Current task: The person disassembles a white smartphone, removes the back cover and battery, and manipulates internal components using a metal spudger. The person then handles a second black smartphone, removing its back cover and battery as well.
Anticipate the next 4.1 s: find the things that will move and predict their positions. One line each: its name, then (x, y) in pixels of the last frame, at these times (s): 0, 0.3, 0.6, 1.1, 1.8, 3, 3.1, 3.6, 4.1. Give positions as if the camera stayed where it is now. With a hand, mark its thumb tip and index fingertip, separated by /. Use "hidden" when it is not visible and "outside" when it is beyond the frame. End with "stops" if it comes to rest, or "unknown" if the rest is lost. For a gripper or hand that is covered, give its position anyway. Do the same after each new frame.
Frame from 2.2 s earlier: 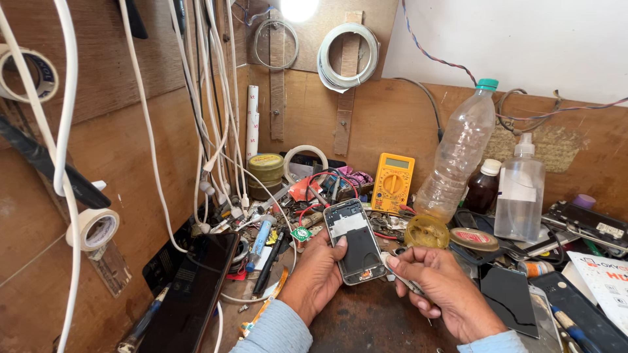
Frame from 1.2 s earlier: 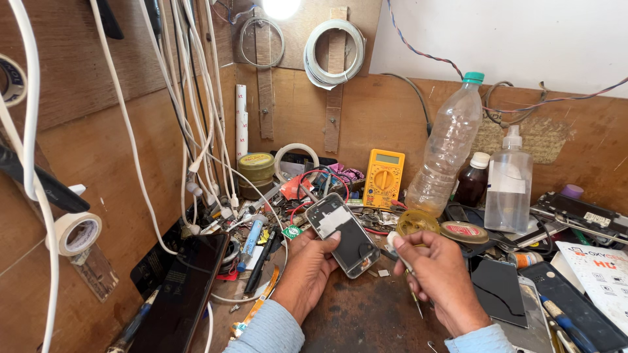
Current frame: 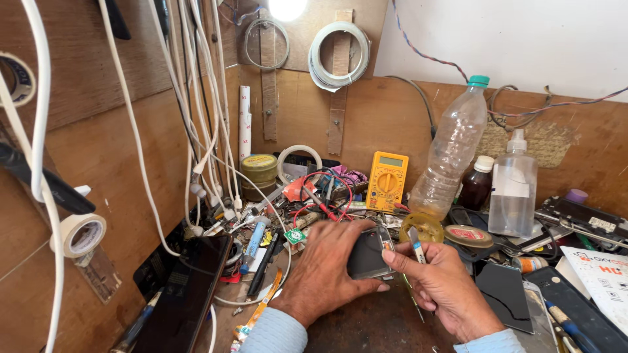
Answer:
white smartphone: (367, 254) (361, 249) (355, 247) (358, 250) (359, 252) (360, 250) (365, 253) (370, 256) (372, 259)
flat metal spudger with labelled handle: (418, 250) (420, 258) (400, 253) (398, 256) (387, 259) (398, 257) (397, 244) (400, 250) (405, 249)
left hand: (381, 292)/(367, 223) (370, 275)/(356, 220) (366, 272)/(346, 218) (364, 272)/(349, 219) (364, 278)/(348, 221) (369, 272)/(351, 226) (373, 278)/(358, 225) (376, 281)/(374, 229) (379, 283)/(377, 232)
right hand: (389, 252)/(392, 259) (425, 225)/(404, 241) (392, 245)/(393, 247) (386, 251)/(388, 242) (382, 255)/(383, 245) (387, 249)/(390, 241) (393, 242)/(398, 241) (398, 239)/(404, 230) (402, 241)/(400, 234)

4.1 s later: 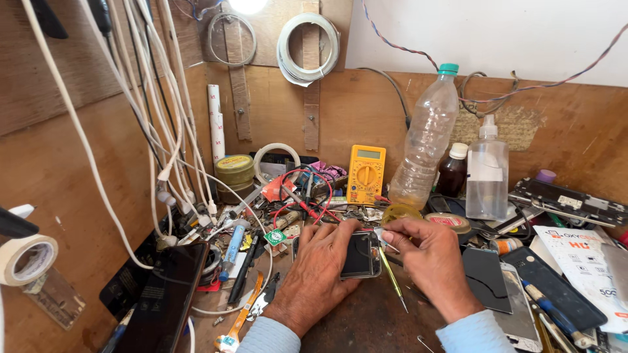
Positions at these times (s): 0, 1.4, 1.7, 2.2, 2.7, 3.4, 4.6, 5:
white smartphone: (353, 255) (340, 244) (332, 238) (336, 241) (316, 250) (321, 252) (314, 252) (335, 238)
flat metal spudger with labelled handle: (387, 241) (383, 235) (375, 245) (377, 248) (385, 232) (383, 241) (385, 244) (393, 229)
left hand: (362, 278)/(357, 227) (346, 262)/(332, 221) (342, 258)/(321, 215) (345, 262)/(324, 217) (314, 218)/(326, 214) (316, 224)/(335, 221) (296, 217)/(331, 219) (356, 255)/(317, 218)
right hand: (383, 234)/(381, 227) (382, 233)/(381, 229) (367, 244)/(369, 237) (366, 244)/(368, 235) (385, 231)/(386, 230) (375, 234)/(380, 232) (377, 237)/(382, 236) (392, 227)/(393, 225)

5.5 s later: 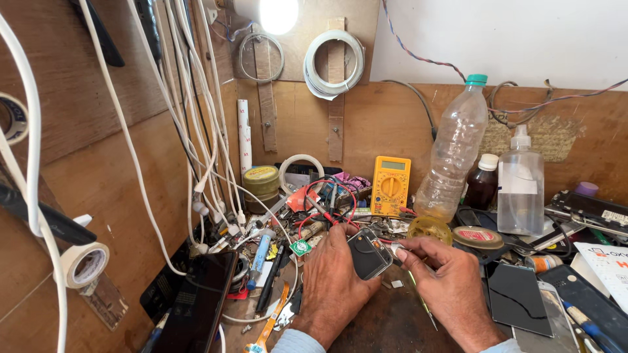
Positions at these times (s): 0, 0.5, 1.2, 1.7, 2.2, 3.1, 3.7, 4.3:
white smartphone: (366, 255) (369, 256) (372, 259) (372, 261) (377, 265) (373, 261) (371, 259) (381, 259)
flat metal spudger with labelled handle: (404, 256) (404, 260) (401, 260) (416, 275) (409, 278) (421, 285) (418, 283) (434, 286)
left hand: (378, 278)/(351, 232) (381, 278)/(357, 233) (380, 282)/(360, 235) (384, 283)/(362, 235) (381, 289)/(368, 240) (397, 286)/(362, 234) (396, 279)/(369, 232) (403, 286)/(384, 231)
right hand: (402, 255)/(400, 245) (398, 257)/(401, 251) (400, 261)/(400, 256) (406, 263)/(399, 261) (397, 267)/(397, 265) (404, 264)/(399, 264) (404, 261)/(395, 262) (410, 247)/(404, 260)

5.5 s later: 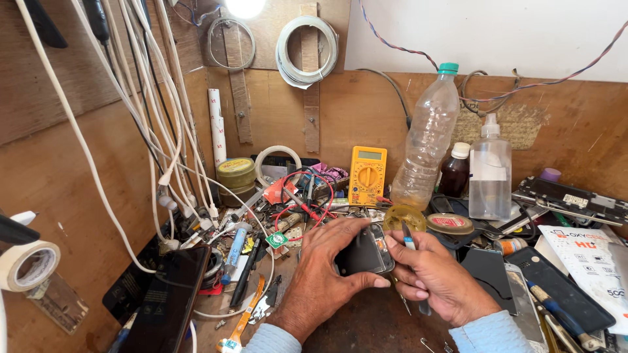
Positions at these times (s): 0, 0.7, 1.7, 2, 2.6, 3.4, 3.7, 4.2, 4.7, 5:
white smartphone: (363, 252) (354, 223) (335, 229) (336, 230) (334, 224) (338, 227) (338, 230) stops
flat metal spudger with labelled handle: (414, 265) (403, 247) (392, 251) (393, 251) (400, 251) (397, 256) stops
left hand: (386, 288)/(366, 222) (325, 217)/(335, 228) (341, 231)/(327, 214) (343, 231)/(328, 216) (351, 241)/(304, 191) (357, 254)/(306, 190) (357, 251)/(305, 199) (358, 247)/(306, 200) (360, 246)/(306, 207) (358, 249)/(308, 206)
right hand: (391, 243)/(381, 242) (383, 237)/(382, 225) (370, 248)/(369, 237) (372, 249)/(371, 237) (365, 250)/(365, 237) (361, 259)/(362, 253) (362, 257)/(364, 254) (369, 255)/(366, 218) stops

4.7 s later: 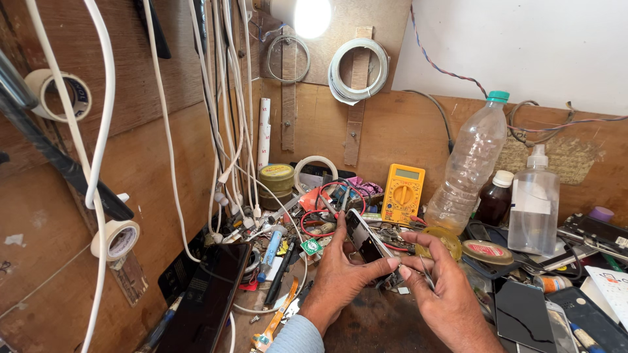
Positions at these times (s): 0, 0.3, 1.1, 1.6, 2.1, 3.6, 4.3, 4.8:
white smartphone: (371, 245) (372, 245) (368, 243) (347, 244) (357, 266) (379, 271) (350, 224) (345, 220)
flat metal spudger with labelled handle: (428, 277) (428, 277) (431, 270) (457, 266) (446, 268) (439, 269) (382, 268) (419, 329)
left hand: (395, 262)/(341, 217) (393, 264)/(343, 216) (398, 260)/(333, 215) (348, 247)/(345, 219) (352, 267)/(356, 233) (365, 258)/(387, 249) (340, 221)/(346, 208) (338, 218)/(339, 203)
right hand: (404, 271)/(405, 235) (403, 270)/(404, 235) (404, 263)/(406, 239) (428, 249)/(427, 246) (415, 256)/(413, 254) (407, 254)/(407, 264) (389, 269)/(393, 276) (412, 273)/(420, 275)

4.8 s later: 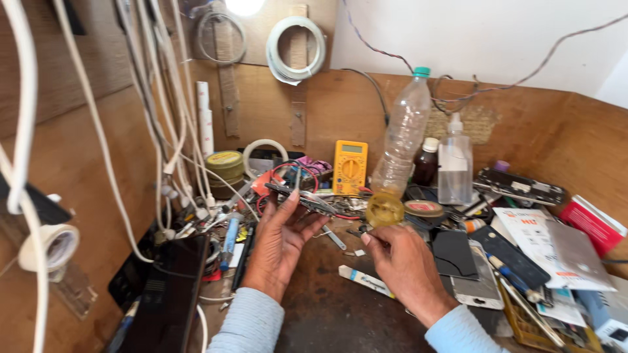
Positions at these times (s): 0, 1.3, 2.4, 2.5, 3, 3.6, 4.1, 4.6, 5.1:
white smartphone: (300, 199) (337, 223) (340, 238) (342, 238) (341, 236) (342, 238) stops
thin metal tweezers: hidden (393, 270) (396, 211) (391, 219) (364, 230) (352, 237) (356, 235) stops
left hand: (294, 197)/(293, 184) (331, 219)/(329, 193) (335, 239)/(335, 212) (334, 241)/(337, 213) (321, 233)/(340, 215) (325, 232)/(339, 214) (321, 233)/(337, 215) (325, 232)/(339, 215) (323, 225)/(347, 226)
right hand: (366, 238)/(372, 239) (409, 276)/(412, 273) (393, 213)/(380, 207) (394, 209)/(374, 219) (365, 232)/(360, 233) (358, 243)/(355, 235) (357, 239)/(356, 230) (355, 238)/(354, 231) (357, 241)/(359, 236)

